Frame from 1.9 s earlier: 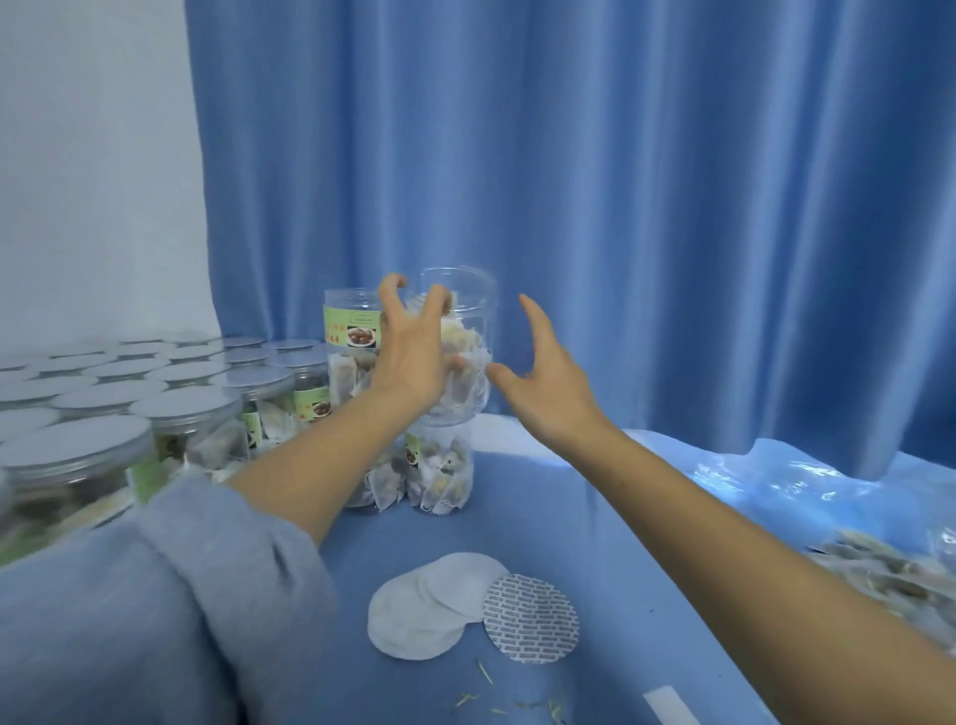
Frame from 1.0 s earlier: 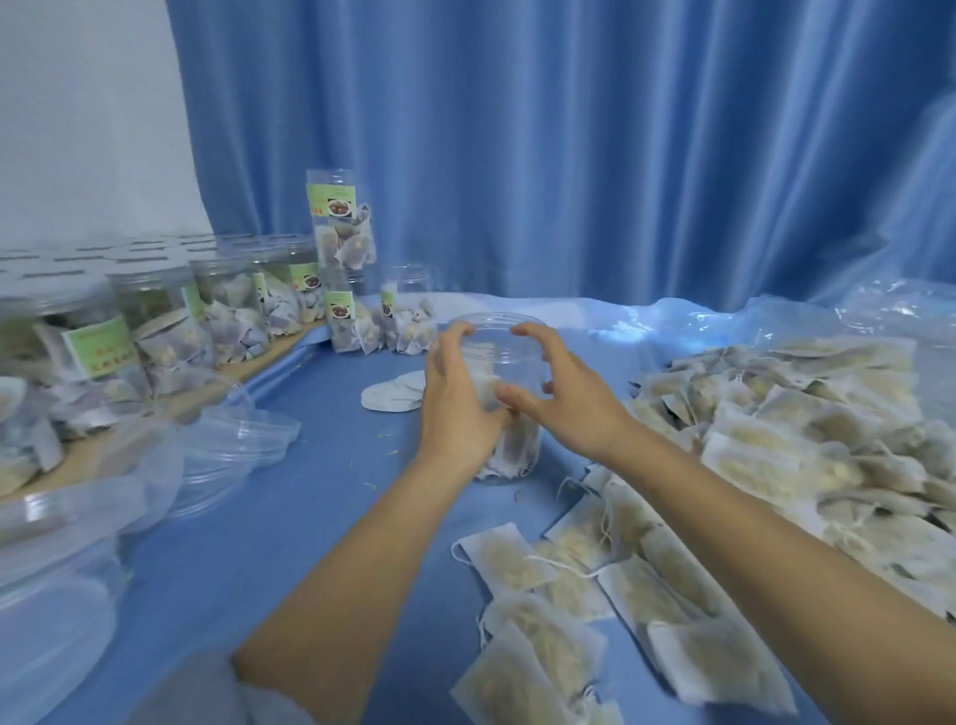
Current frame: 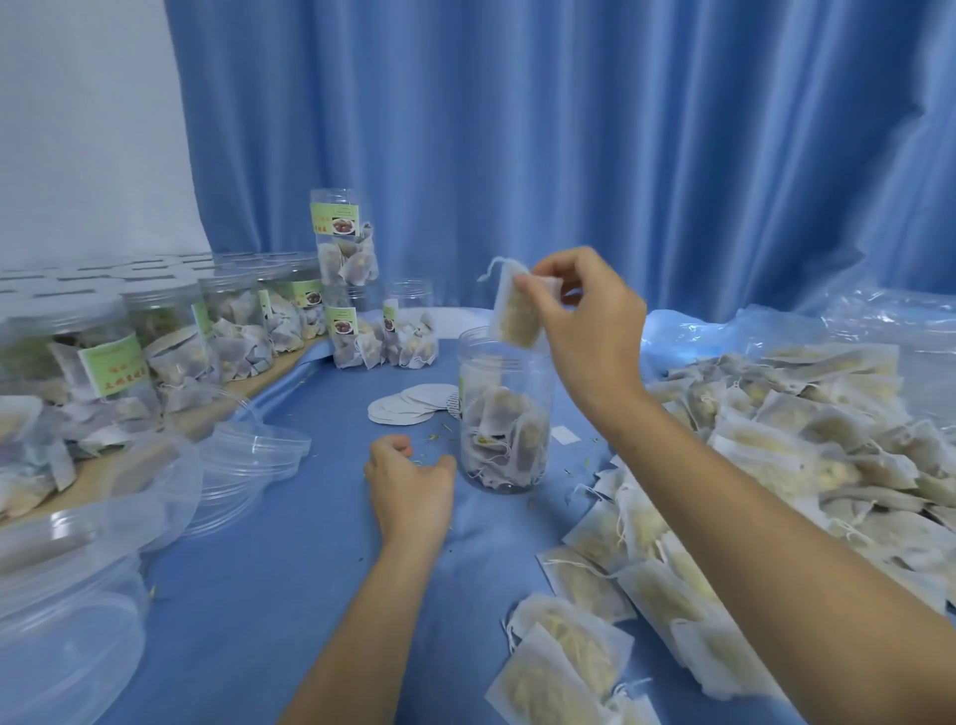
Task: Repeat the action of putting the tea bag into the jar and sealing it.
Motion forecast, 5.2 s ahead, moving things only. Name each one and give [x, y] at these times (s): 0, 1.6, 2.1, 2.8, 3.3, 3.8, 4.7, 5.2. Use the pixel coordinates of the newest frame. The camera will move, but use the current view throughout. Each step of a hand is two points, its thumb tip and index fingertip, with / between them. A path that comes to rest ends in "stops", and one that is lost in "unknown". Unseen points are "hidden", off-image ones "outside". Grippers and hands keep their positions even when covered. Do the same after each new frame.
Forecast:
clear plastic jar of tea bags: [505, 410] [505, 410] [505, 410] [505, 410] [505, 410] [505, 410] [471, 349] [459, 367]
round white seal liner: [435, 395] hidden [248, 422] [404, 337] [480, 271] [487, 296] [504, 308] [518, 344]
clear plastic lid: [261, 445] [261, 445] [250, 448] [353, 362] [449, 280] [485, 302] [496, 320] [511, 355]
left hand: [440, 459]/[406, 440] [335, 450]/[332, 447] unknown
right hand: [524, 266]/[535, 273] [398, 393]/[375, 371] [255, 452]/[272, 436] [417, 354]/[411, 334] [516, 280]/[519, 231] [506, 306]/[553, 224] [498, 340]/[507, 301] [502, 407]/[488, 299]

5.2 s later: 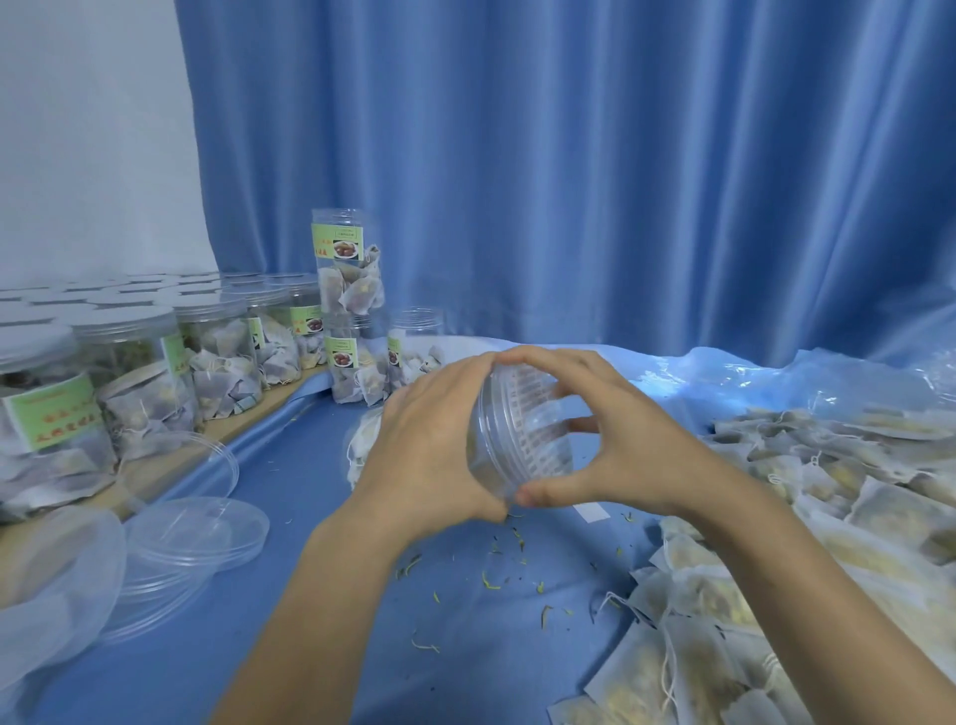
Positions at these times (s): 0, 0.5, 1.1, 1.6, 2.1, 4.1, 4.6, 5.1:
clear plastic jar of tea bags: [456, 437] [457, 442] [462, 444] outside outside hidden hidden hidden
clear plastic jar of tea bags: [417, 347] [417, 347] [417, 347] [417, 347] [417, 347] [438, 334] [529, 433] [534, 465]
round white seal liner: [530, 426] [540, 428] [450, 350] outside outside hidden hidden hidden
clear plastic lid: [523, 429] [533, 433] [453, 359] outside outside hidden hidden hidden
left hand: [519, 503]/[516, 358] [524, 509]/[521, 363] [509, 442]/[438, 353] outside outside unknown
right hand: [507, 504]/[493, 357] [498, 481]/[501, 361] [469, 420]/[518, 330] outside outside [455, 363]/[472, 296] [536, 417]/[567, 378] [608, 596]/[583, 594]

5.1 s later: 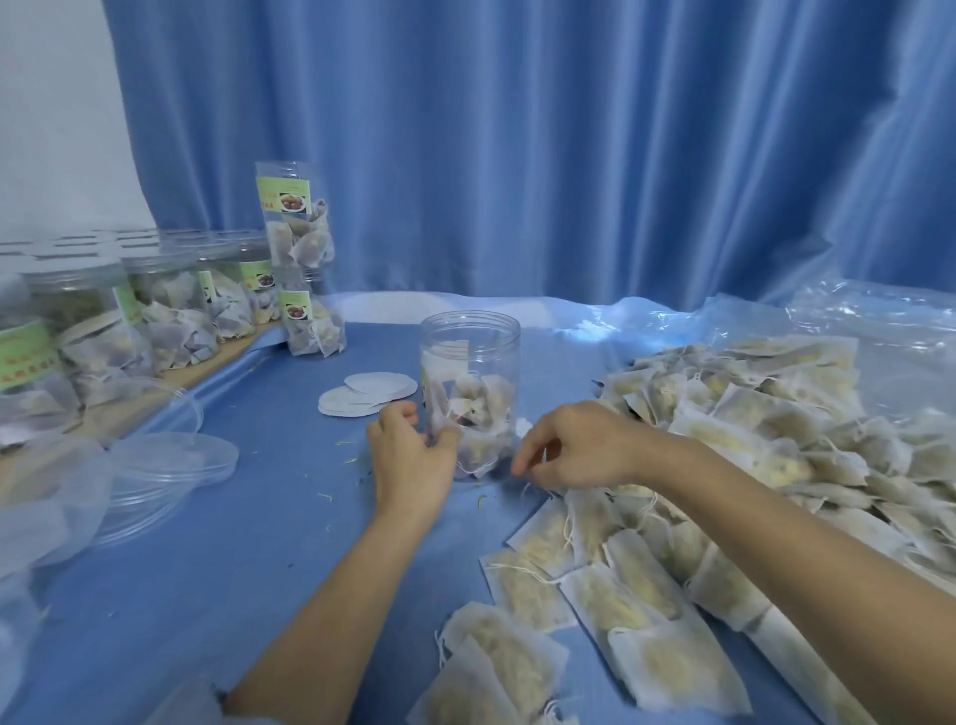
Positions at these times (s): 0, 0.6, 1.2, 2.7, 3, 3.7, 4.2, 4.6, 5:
white tea bag: [547, 535] [487, 271] hidden hidden hidden hidden hidden hidden hidden
round white seal liner: [381, 384] [381, 384] [351, 380] [213, 429] [254, 387] [283, 371] [385, 290] [499, 284] [496, 312]
clear plastic lid: [175, 456] [175, 456] [175, 456] [156, 450] [239, 394] [270, 365] [382, 287] [498, 282] [493, 310]
left hand: [448, 425]/[415, 405] [387, 432]/[365, 414] [309, 426]/[291, 416] unknown
right hand: [527, 477]/[508, 479] [498, 270]/[513, 257] [363, 378]/[360, 375] [163, 446]/[204, 441] [279, 353]/[259, 385] [303, 398]/[282, 362] [406, 296]/[429, 219] [464, 312]/[490, 230] [468, 320]/[483, 272]

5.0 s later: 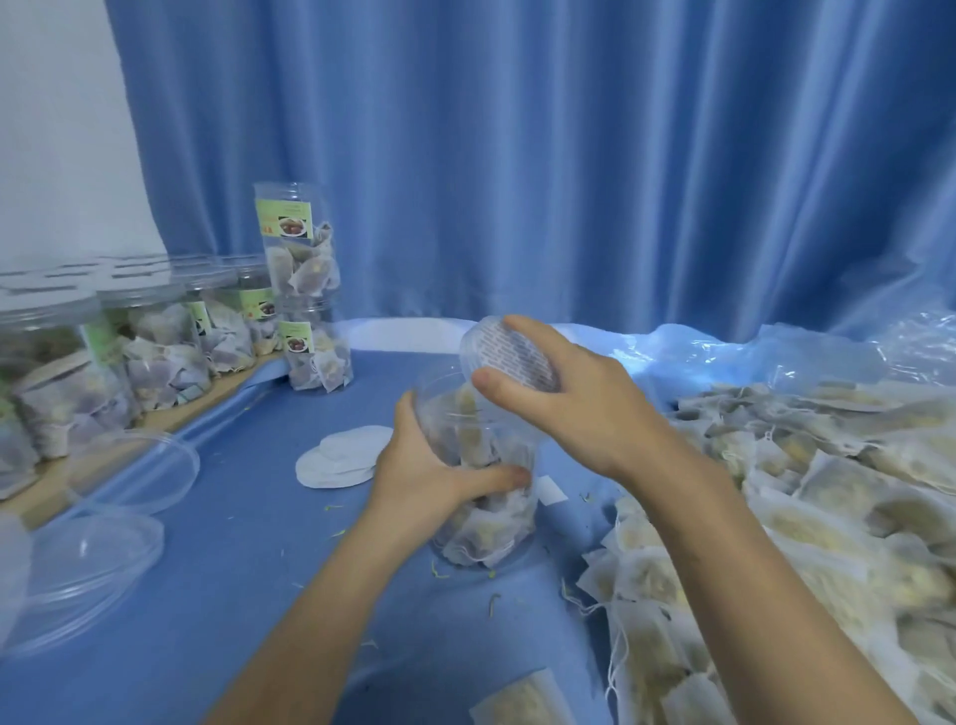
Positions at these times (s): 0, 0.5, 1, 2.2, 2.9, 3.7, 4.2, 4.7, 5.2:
clear plastic jar of tea bags: [481, 471] [382, 394] [392, 418] [390, 406] [406, 425] [176, 424] hidden hidden hidden
round white seal liner: [514, 359] [486, 379] [489, 407] [488, 396] [499, 416] [221, 262] outside hidden outside
clear plastic lid: [509, 360] [465, 384] [469, 411] [470, 398] [486, 418] [205, 274] outside hidden outside
left hand: [535, 481]/[446, 383] [418, 478]/[423, 323] [433, 507]/[437, 346] [412, 475]/[433, 324] [433, 488]/[446, 347] [236, 422]/[175, 317] unknown
right hand: [475, 376]/[498, 310] [446, 445]/[446, 299] [454, 500]/[429, 347] [427, 399]/[464, 304] [443, 387]/[477, 360] [23, 285]/[198, 191] unknown

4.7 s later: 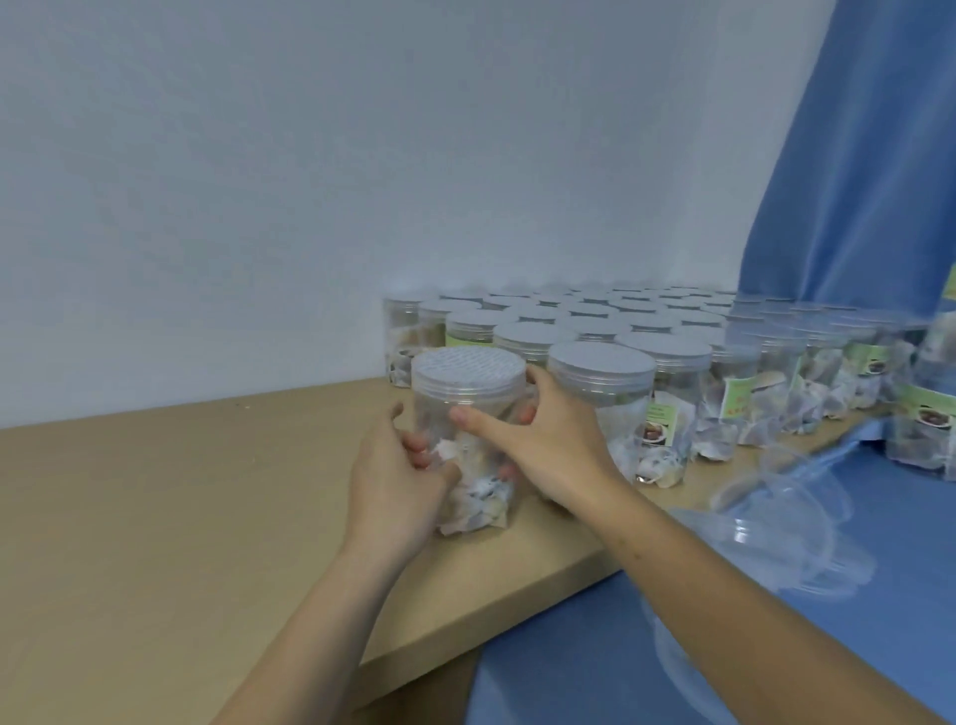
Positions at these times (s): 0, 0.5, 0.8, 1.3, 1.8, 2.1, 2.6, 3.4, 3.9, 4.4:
clear plastic jar of tea bags: [469, 444] [569, 404] [569, 404] hidden hidden hidden hidden hidden hidden hidden
clear plastic jar with green label: [943, 317] [943, 317] [943, 317] [943, 317] outside outside outside outside outside outside
round white seal liner: [468, 366] [557, 347] [557, 347] hidden hidden hidden hidden hidden hidden hidden
clear plastic lid: [468, 375] [557, 355] [557, 355] hidden hidden hidden hidden hidden hidden hidden
left hand: [468, 459]/[418, 392] [504, 398]/[498, 343] [807, 310]/[824, 264] outside outside outside outside outside outside outside
right hand: [449, 410]/[497, 361] [481, 378]/[467, 358] [793, 286]/[760, 279] outside outside outside outside outside outside outside

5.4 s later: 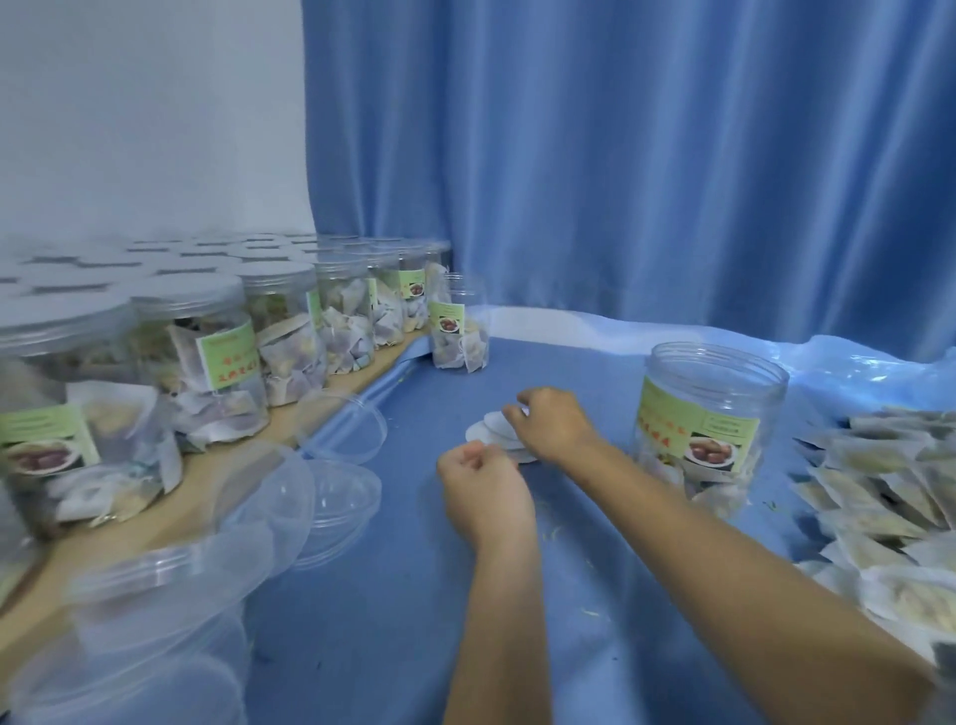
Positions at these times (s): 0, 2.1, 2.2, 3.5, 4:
clear plastic jar with green label: [705, 433] [705, 433] [705, 433] [705, 433] [697, 406]
round white seal liner: [508, 425] [536, 356] [552, 348] [796, 289] [752, 365]
clear plastic lid: [341, 428] [518, 367] [529, 362] [834, 289] [783, 364]
right hand: [513, 403]/[527, 426] [530, 368]/[524, 348] [548, 361]/[551, 328] [824, 303]/[852, 196] [763, 370]/[756, 281]

